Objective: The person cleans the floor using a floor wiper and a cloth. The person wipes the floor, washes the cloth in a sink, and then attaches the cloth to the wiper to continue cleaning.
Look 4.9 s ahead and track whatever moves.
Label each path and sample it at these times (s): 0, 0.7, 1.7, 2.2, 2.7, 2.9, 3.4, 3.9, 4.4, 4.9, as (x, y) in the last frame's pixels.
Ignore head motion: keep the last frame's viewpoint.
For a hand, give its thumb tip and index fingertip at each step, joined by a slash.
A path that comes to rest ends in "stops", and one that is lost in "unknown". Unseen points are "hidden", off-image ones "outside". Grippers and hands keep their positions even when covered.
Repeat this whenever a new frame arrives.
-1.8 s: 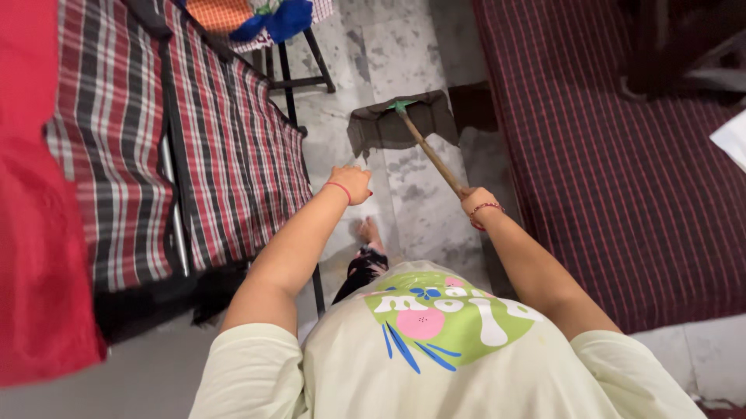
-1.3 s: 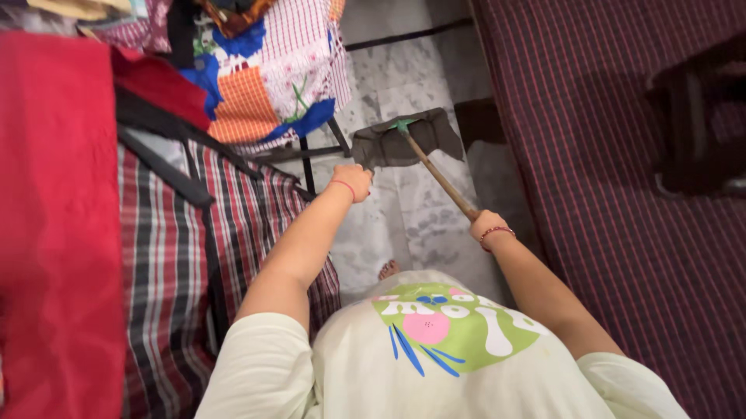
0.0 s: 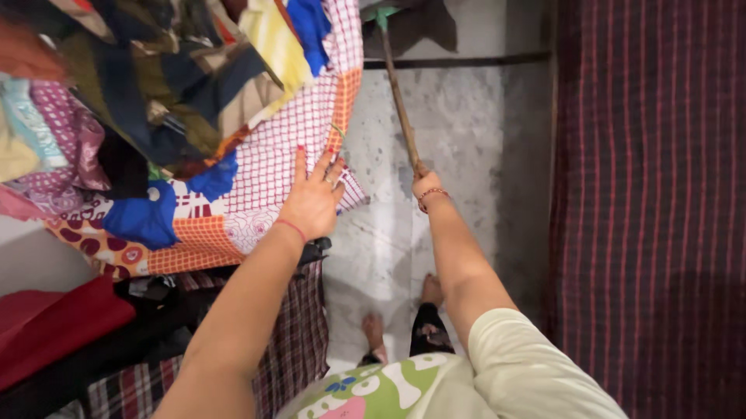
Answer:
wooden-handled green floor wiper with grey cloth: (385, 35) (367, 203) (381, 94) (409, 123) (420, 148) (424, 65) (430, 12) (423, 152) (434, 267) outside
left hand: (333, 202)/(338, 184) (339, 186)/(335, 172) (356, 202)/(357, 193) (358, 195)/(359, 191) (359, 194)/(359, 189) (360, 199)/(361, 195) (357, 207)/(359, 203) (363, 203)/(361, 191) (359, 316)/(356, 297) (389, 382)/(391, 373)
right hand: (417, 170)/(416, 163) (496, 294)/(498, 283) (430, 183)/(430, 169) (502, 270)/(506, 268) (453, 235)/(456, 237) (446, 174)/(448, 176) (465, 148)/(470, 143) (467, 291)/(464, 259) (485, 410)/(502, 409) outside

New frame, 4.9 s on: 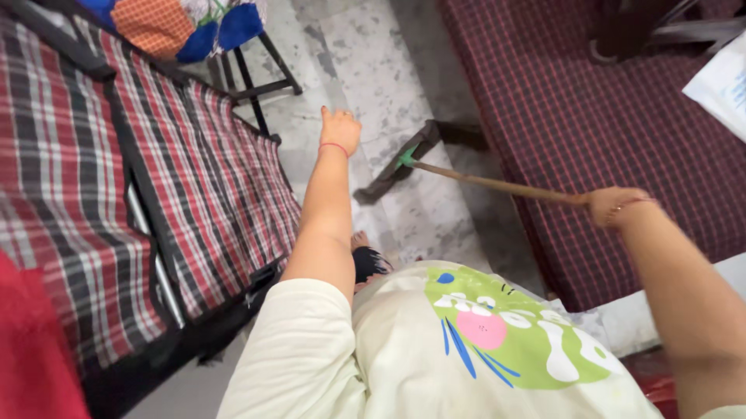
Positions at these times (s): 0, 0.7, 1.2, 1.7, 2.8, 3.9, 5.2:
wooden-handled green floor wiper with grey cloth: (416, 164) (315, 103) (333, 146) (417, 262) (368, 168) (435, 401) (320, 343)
left hand: (353, 130)/(353, 128) (306, 186)/(308, 185) (309, 202)/(310, 201) (370, 249)/(368, 240) (327, 273)/(330, 270) (382, 356)/(385, 346) outside
right hand: (595, 211)/(574, 195) (394, 202)/(392, 197) (424, 238)/(429, 242) (547, 407)/(542, 388) (428, 279)/(429, 271) outside (400, 345)/(406, 337)

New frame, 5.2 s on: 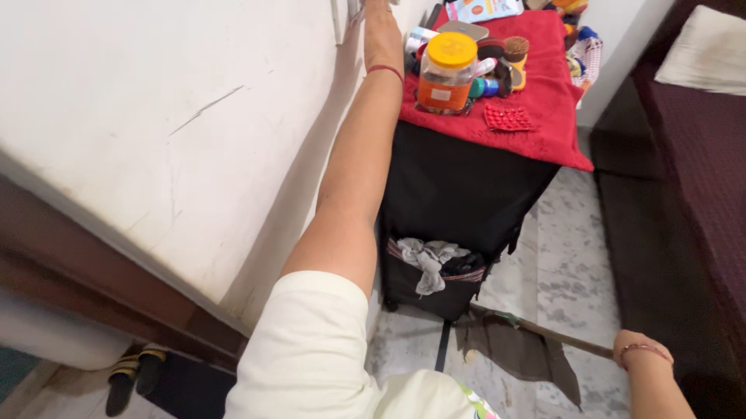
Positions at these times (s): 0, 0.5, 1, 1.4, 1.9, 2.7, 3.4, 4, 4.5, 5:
wooden-handled green floor wiper with grey cloth: (522, 326) (524, 327) (530, 336) (526, 346) (517, 389) outside outside outside outside outside
left hand: (397, 39)/(392, 19) (391, 42)/(385, 32) (432, 60)/(427, 45) (513, 226)/(530, 199) (533, 335)/(557, 332) outside outside outside outside outside
right hand: (623, 352)/(622, 356) (630, 355)/(628, 370) (618, 394)/(622, 398) outside outside outside outside outside outside outside

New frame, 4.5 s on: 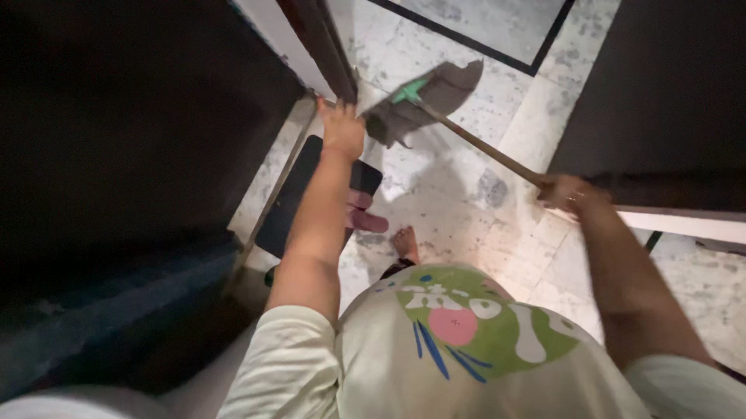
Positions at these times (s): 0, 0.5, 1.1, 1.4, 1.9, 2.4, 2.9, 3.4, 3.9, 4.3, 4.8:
wooden-handled green floor wiper with grey cloth: (418, 102) (445, 171) (515, 227) (525, 157) (544, 64) (530, 165) (517, 241) (533, 103) (528, 23) (516, 85) (495, 225)
left hand: (356, 129)/(357, 120) (388, 201)/(387, 192) (456, 235)/(456, 227) (425, 215)/(424, 209) (398, 200)/(400, 192) (424, 231)/(423, 225) (457, 285)/(456, 270) (425, 241)/(425, 229) (404, 222)/(399, 205) (402, 236)/(399, 223) (419, 314)/(412, 299)
right hand: (538, 187)/(530, 181) (551, 294)/(545, 279) (545, 363)/(542, 347) (540, 271)/(531, 287) (547, 177)/(543, 175) (562, 290)/(556, 298) (567, 373)/(570, 355) (529, 272)/(539, 258) (522, 152)/(519, 143) (521, 219)/(518, 215) (588, 370)/(580, 344)

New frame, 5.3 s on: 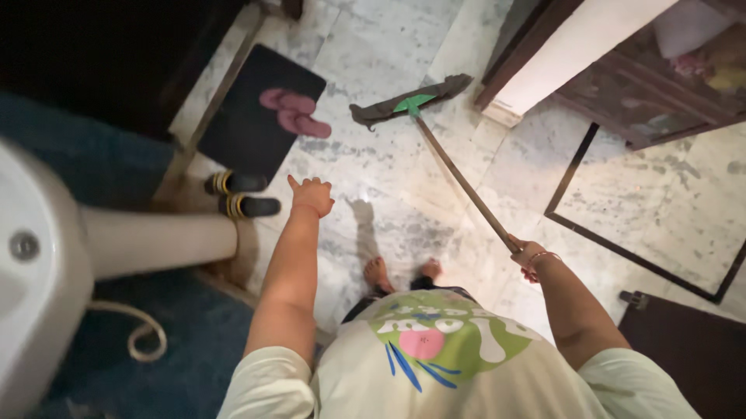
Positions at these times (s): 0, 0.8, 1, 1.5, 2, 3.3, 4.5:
wooden-handled green floor wiper with grey cloth: (415, 113) (497, 224) (459, 213) (325, 238) (309, 259) (324, 340) (369, 405)
left hand: (332, 202)/(326, 192) (385, 298)/(373, 287) (366, 328)/(354, 319) (354, 357)/(344, 345) (372, 375)/(361, 365) outside/(404, 412) outside
right hand: (515, 258)/(509, 239) outside/(737, 243) (666, 186)/(681, 171) (474, 202)/(466, 191) (439, 276)/(432, 271) (431, 291)/(419, 283) (483, 417)/(477, 411)

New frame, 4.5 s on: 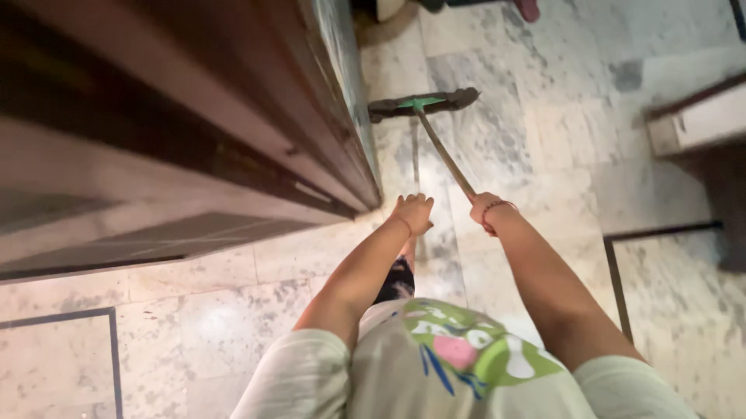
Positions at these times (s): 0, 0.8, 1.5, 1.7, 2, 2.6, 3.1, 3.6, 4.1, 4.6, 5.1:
wooden-handled green floor wiper with grey cloth: (420, 113) (424, 143) (403, 8) (409, 25) (426, 89) (530, 224) (588, 135) (654, 17) (632, 70) (611, 229) (676, 237)
left hand: (431, 228)/(430, 207) (451, 262)/(458, 236) (394, 228)/(405, 205) (391, 230)/(397, 216) (391, 213)/(391, 210) (520, 281)/(526, 278) (486, 212)/(488, 212) (459, 149)/(459, 143) (479, 156)/(480, 152) (523, 240)/(527, 234) (529, 218)/(529, 220)
right hand: (476, 209)/(470, 211) (494, 243)/(488, 237) (428, 111)/(426, 104) (445, 150)/(445, 146) (481, 208)/(482, 212) (577, 401)/(576, 383) (589, 265)/(582, 275) (624, 127)/(623, 132) (602, 206)/(606, 201) (584, 392)/(576, 391) (585, 317)/(587, 318)

